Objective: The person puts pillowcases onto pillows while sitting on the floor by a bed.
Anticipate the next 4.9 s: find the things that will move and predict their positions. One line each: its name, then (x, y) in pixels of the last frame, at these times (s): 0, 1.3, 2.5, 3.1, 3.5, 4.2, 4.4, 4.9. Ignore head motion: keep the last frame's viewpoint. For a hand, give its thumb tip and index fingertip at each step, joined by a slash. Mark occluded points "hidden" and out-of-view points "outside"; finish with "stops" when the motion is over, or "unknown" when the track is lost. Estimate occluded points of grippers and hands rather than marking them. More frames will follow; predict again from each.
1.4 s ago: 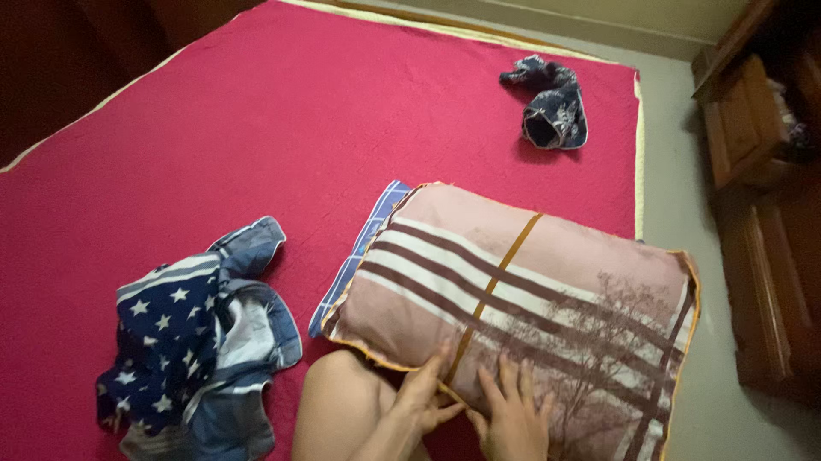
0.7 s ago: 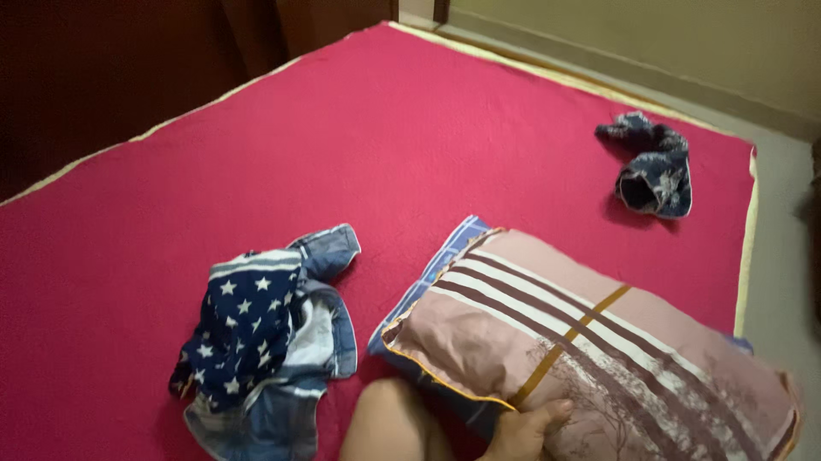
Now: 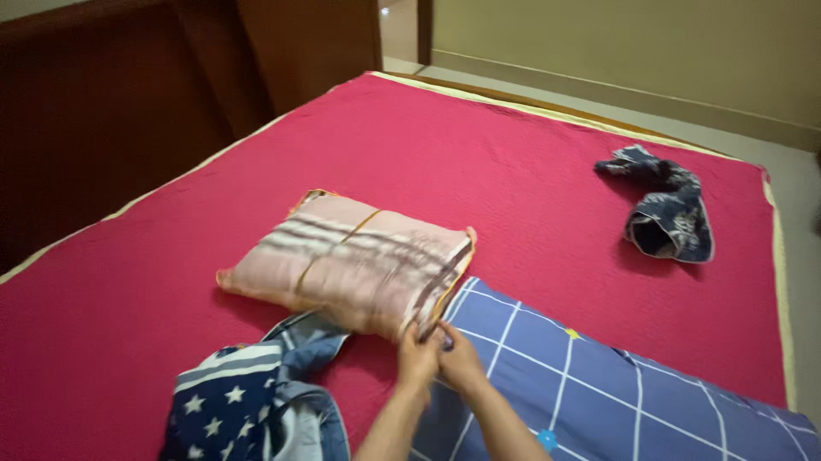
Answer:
pink striped pillow: (349, 262) (403, 368) stops
navy leaf-print pillowcase: (667, 205) (672, 159) (629, 368) outside outside outside outside outside
left hand: (437, 328)/(428, 319) (643, 248)/(618, 232) outside/(574, 457) outside outside outside outside outside
right hand: (433, 341)/(439, 321) (643, 214)/(657, 204) outside outside outside outside outside outside

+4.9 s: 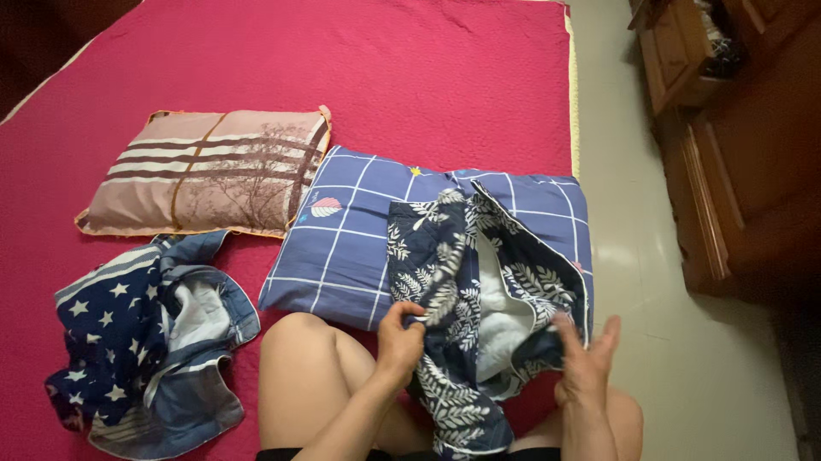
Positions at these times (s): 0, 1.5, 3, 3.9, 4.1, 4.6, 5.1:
navy leaf-print pillowcase: (481, 307) (474, 263) (397, 225) (428, 231) (439, 237) (430, 212) (371, 130)
blue grid-pattern pillow: (430, 250) (430, 250) (459, 279) (536, 344) (495, 301) stops
left hand: (420, 325)/(423, 312) (438, 312)/(415, 280) (434, 305)/(451, 270) (424, 264)/(425, 235) (473, 305)/(466, 257) (380, 248)/(381, 210) (349, 195)/(352, 175)
right hand: (565, 315)/(600, 310) (580, 299)/(612, 292) (491, 331)/(481, 294) (556, 426)/(551, 397) (491, 315)/(500, 288) (420, 217)/(442, 196) (403, 155)/(400, 140)

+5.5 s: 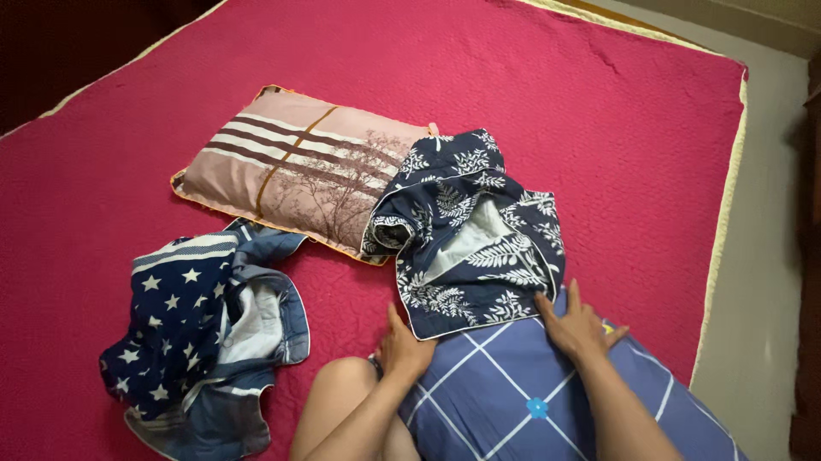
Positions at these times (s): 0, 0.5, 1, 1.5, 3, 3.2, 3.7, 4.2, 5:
navy leaf-print pillowcase: (468, 237) (468, 237) (468, 256) (444, 262) (456, 252) (465, 249) (468, 264) (476, 272) (480, 269)
blue grid-pattern pillow: (552, 403) (584, 453) (590, 451) (579, 444) (553, 387) (561, 412) (561, 412) (576, 458) (556, 410)
left hand: (438, 331)/(384, 304) outside/(503, 430) (493, 355)/(484, 320) (449, 426)/(446, 410) (452, 325)/(449, 322) (457, 326)/(456, 326) (452, 378)/(450, 379) (464, 375)/(459, 357) (460, 345)/(449, 333)
right hand: (536, 296)/(578, 277) (664, 404)/(660, 431) (635, 399)/(656, 379) (515, 357)/(531, 329) (540, 269)/(548, 264) (505, 291)/(509, 289) (551, 282)/(557, 283) (501, 354)/(538, 305) (562, 295)/(556, 279)

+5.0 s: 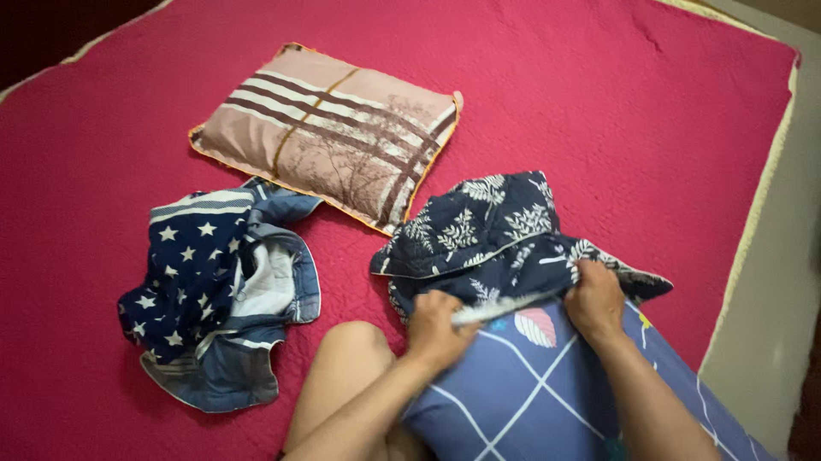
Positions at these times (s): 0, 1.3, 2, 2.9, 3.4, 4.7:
navy leaf-print pillowcase: (494, 250) (481, 273) (486, 270) (474, 282) (519, 334) (543, 348)
blue grid-pattern pillow: (564, 397) (620, 435) (629, 430) outside outside outside
left hand: (469, 326)/(459, 313) (460, 382)/(459, 356) (518, 399)/(497, 383) (643, 334)/(633, 317) outside outside
right hand: (580, 281)/(575, 264) (492, 326)/(509, 315) (600, 290)/(623, 277) (554, 352)/(575, 327) (591, 377)/(615, 359) (561, 453)/(572, 435)

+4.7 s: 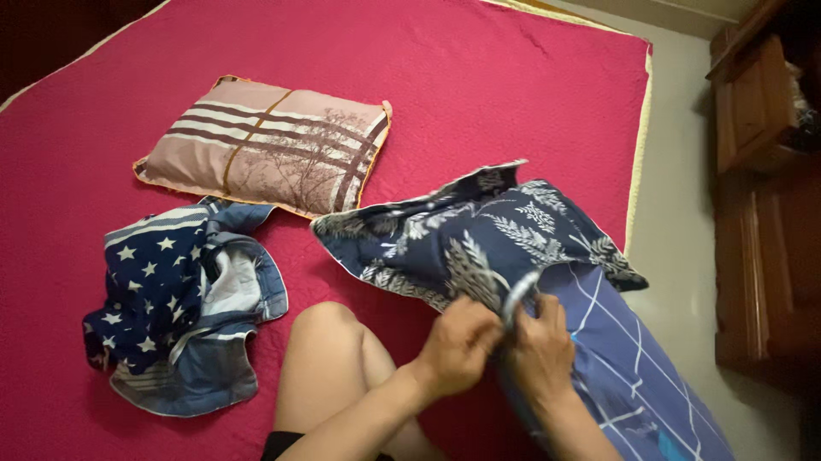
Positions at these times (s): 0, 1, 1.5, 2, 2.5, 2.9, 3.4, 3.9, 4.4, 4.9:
navy leaf-print pillowcase: (481, 241) (464, 251) (461, 234) (462, 235) (464, 237) (449, 244) (449, 242) (462, 248) (475, 253) (477, 239)
blue grid-pattern pillow: (597, 359) (593, 355) (578, 356) (577, 360) (579, 353) (596, 355) (612, 354) (572, 353) (592, 363) (584, 354)
left hand: (496, 329)/(494, 332) (530, 345)/(533, 327) (463, 333)/(455, 321) (525, 295)/(519, 276) (543, 309)/(542, 299) (574, 235)/(575, 210) (621, 288)/(628, 285) (505, 313)/(505, 295) (539, 344)/(541, 337) (447, 328)/(447, 317)
right hand: (511, 326)/(516, 310) (472, 317)/(484, 301) (494, 311)/(490, 307) (538, 286)/(539, 265) (563, 286)/(592, 280) (538, 281)/(552, 275) (518, 286)/(528, 271) (520, 316)/(534, 301) (517, 303)/(521, 295) (458, 372)/(464, 322)

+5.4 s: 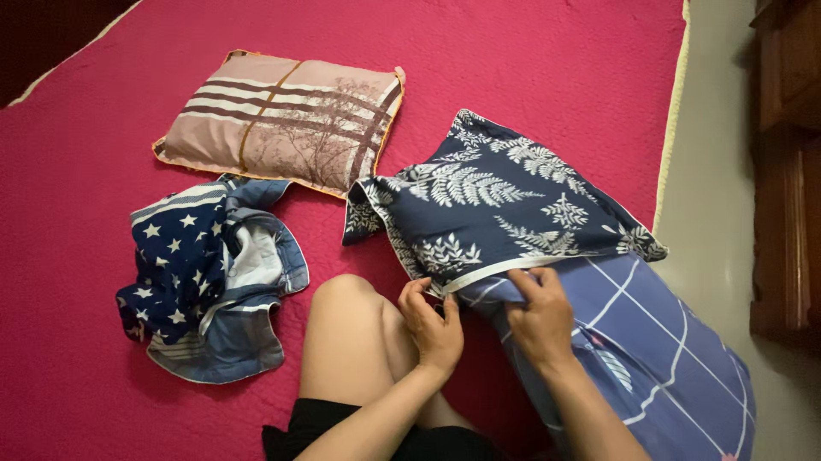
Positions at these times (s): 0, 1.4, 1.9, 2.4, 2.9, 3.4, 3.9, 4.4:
navy leaf-print pillowcase: (494, 207) (486, 207) (502, 216) (485, 218) (488, 225) (478, 225) (469, 224) (456, 215)
blue grid-pattern pillow: (597, 314) (575, 315) (595, 319) (577, 320) (583, 329) (580, 337) (565, 333) (569, 325)
left hand: (452, 295)/(424, 278) (461, 298)/(451, 282) (502, 332)/(499, 325) (493, 299)/(491, 286) (524, 321)/(523, 304) (521, 321)/(521, 301) (580, 283)/(578, 279) (596, 237)/(613, 183)
right hand: (515, 299)/(511, 270) (469, 309)/(468, 281) (496, 314)/(503, 300) (518, 294)/(519, 282) (535, 289)/(540, 290) (548, 287)/(549, 283) (576, 279)/(612, 265) (569, 272)/(577, 274)

